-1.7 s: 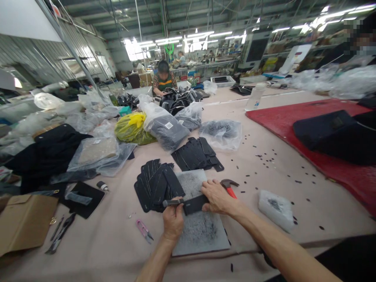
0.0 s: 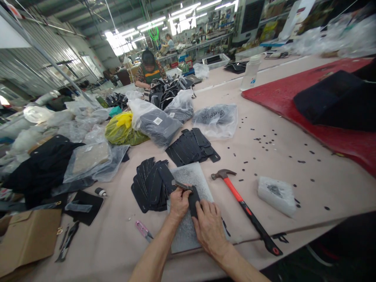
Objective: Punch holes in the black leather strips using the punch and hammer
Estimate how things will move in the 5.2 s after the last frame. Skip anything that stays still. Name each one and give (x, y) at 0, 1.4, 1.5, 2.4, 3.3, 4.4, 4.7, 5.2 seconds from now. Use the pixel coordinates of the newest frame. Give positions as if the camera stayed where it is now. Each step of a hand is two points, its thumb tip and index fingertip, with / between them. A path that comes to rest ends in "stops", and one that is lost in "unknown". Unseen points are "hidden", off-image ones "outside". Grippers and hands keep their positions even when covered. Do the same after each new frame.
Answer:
red and black claw hammer: (242, 203) (222, 191) (222, 192) (240, 189) (244, 196) stops
metal hole punch: (182, 186) (191, 186) (192, 186) (191, 186) (174, 184) (180, 191) (180, 191) (188, 194)
black leather strip: (196, 210) (197, 218) (197, 218) (197, 218) (197, 207) (188, 184) stops
left hand: (187, 190)/(191, 187) (190, 192)/(192, 192) (190, 192)/(192, 192) (189, 192)/(192, 192) (181, 189)/(183, 190) (185, 196)/(189, 192) (186, 196)/(190, 192) (188, 198)/(192, 193)
right hand: (196, 216)/(196, 203) (231, 199)/(240, 204) (230, 201)/(240, 206) (246, 196)/(254, 208) (199, 232)/(192, 204) (196, 203)/(191, 187) stops

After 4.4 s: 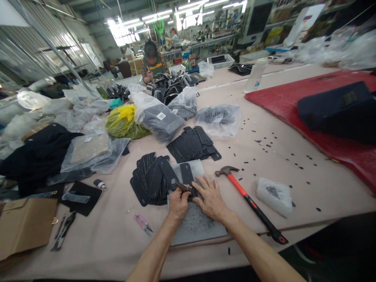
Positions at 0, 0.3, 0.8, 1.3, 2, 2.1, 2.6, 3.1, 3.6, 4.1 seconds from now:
red and black claw hammer: (244, 194) (244, 194) (244, 194) (239, 188) (225, 194) (225, 196) (280, 153) (238, 192) (245, 198) (245, 198)
metal hole punch: (182, 186) (181, 186) (189, 189) (190, 188) (192, 186) (192, 189) (192, 188) (192, 189) (183, 184) (179, 184)
left hand: (187, 191)/(191, 188) (188, 192)/(191, 188) (190, 193)/(193, 189) (190, 194)/(193, 192) (190, 195)/(192, 195) (190, 195)/(192, 196) (190, 195)/(192, 196) (190, 195)/(192, 196) (187, 190)/(190, 187) (183, 189)/(186, 187)
right hand: (196, 199)/(193, 183) (196, 198)/(193, 183) (196, 198)/(192, 183) (235, 195)/(235, 186) (231, 200)/(238, 206) (229, 201)/(238, 210) (244, 187)/(244, 194) (238, 192)/(239, 197) (197, 198)/(190, 187) (198, 200)/(192, 193)

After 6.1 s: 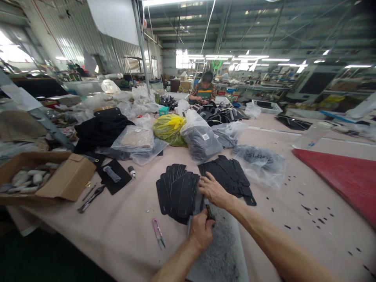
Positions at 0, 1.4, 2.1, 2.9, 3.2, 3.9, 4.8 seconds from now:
metal hole punch: (209, 209) (216, 204) (217, 207) (216, 207) (216, 206) (221, 212) (224, 212)
black leather strip: (199, 196) (219, 244) (220, 246) (221, 245) (221, 245) (222, 246) (221, 249)
left hand: (210, 222)/(213, 220) (220, 212)/(223, 212) (221, 214)/(224, 214) (220, 214)/(224, 214) (220, 213)/(224, 213) (221, 216)/(224, 215) (221, 218)/(225, 218)
right hand: (206, 193)/(203, 194) (226, 237)/(223, 225) (229, 251)/(225, 232) (228, 252)/(225, 232) (228, 251)/(225, 232) (229, 252)/(225, 232) (277, 273)/(280, 277)

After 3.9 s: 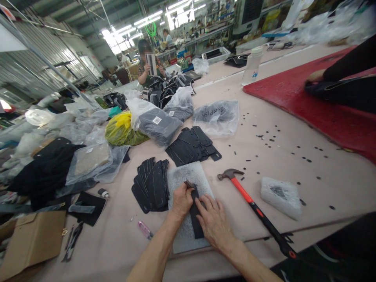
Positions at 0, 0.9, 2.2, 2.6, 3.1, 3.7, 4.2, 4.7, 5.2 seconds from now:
red and black claw hammer: (249, 200) (244, 204) (232, 188) (236, 185) (242, 192) stops
metal hole punch: (189, 185) (191, 184) (191, 186) (190, 185) (169, 175) (180, 184) (182, 186) (182, 186) (173, 185)
black leather strip: (196, 213) (195, 217) (195, 217) (195, 217) (193, 212) (196, 213) (196, 212) (196, 212) (189, 190)
left hand: (189, 189)/(193, 186) (190, 190)/(193, 188) (190, 191)/(193, 191) (189, 190)/(192, 191) (177, 180)/(179, 181) (182, 190)/(185, 187) (183, 191)/(186, 191) (184, 191)/(187, 189) (181, 190)/(183, 187)
right hand: (201, 215)/(195, 200) (239, 207)/(242, 209) (228, 195)/(239, 201) (229, 195)/(226, 186) (195, 221)/(191, 201) (197, 194)/(191, 189) (207, 215)/(204, 218) (241, 246)/(240, 240) (194, 209)/(189, 191)

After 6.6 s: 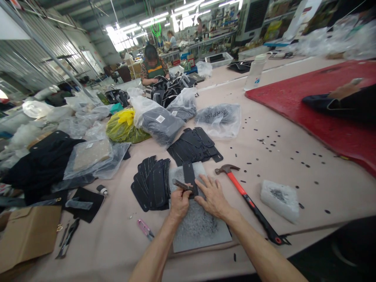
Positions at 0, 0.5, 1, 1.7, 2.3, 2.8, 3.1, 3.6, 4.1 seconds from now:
red and black claw hammer: (243, 193) (243, 193) (243, 193) (239, 192) (261, 178) (235, 190) (241, 189) stops
metal hole punch: (183, 185) (189, 187) (190, 185) (193, 186) (192, 184) (194, 188) (192, 185) (187, 184) (174, 180)
left hand: (188, 191)/(192, 187) (189, 191)/(193, 186) (191, 192)/(194, 189) (190, 193)/(193, 192) (190, 193)/(193, 192) (190, 193)/(194, 192) (190, 193)/(193, 192) (188, 189)/(191, 188) (182, 185)/(186, 184)
right hand: (199, 198)/(196, 181) (198, 196)/(196, 181) (217, 192)/(216, 181) (236, 193)/(238, 200) (238, 198)/(243, 202) (234, 199)/(245, 206) (243, 194)/(245, 198) (198, 196)/(192, 186) (197, 197)/(193, 189)

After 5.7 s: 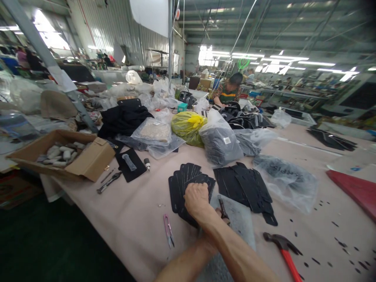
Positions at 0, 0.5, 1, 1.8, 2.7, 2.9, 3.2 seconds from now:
metal hole punch: hidden (222, 209) (223, 208) (223, 206) (234, 215) (234, 215) (235, 218)
black leather strip: (198, 188) (202, 191) (264, 208) (234, 250) stops
right hand: (187, 194)/(192, 189) (196, 199)/(203, 189) (274, 231)/(267, 210) (236, 263)/(243, 256) (228, 272)/(236, 246) (227, 268)/(235, 244) (228, 268)/(236, 245)

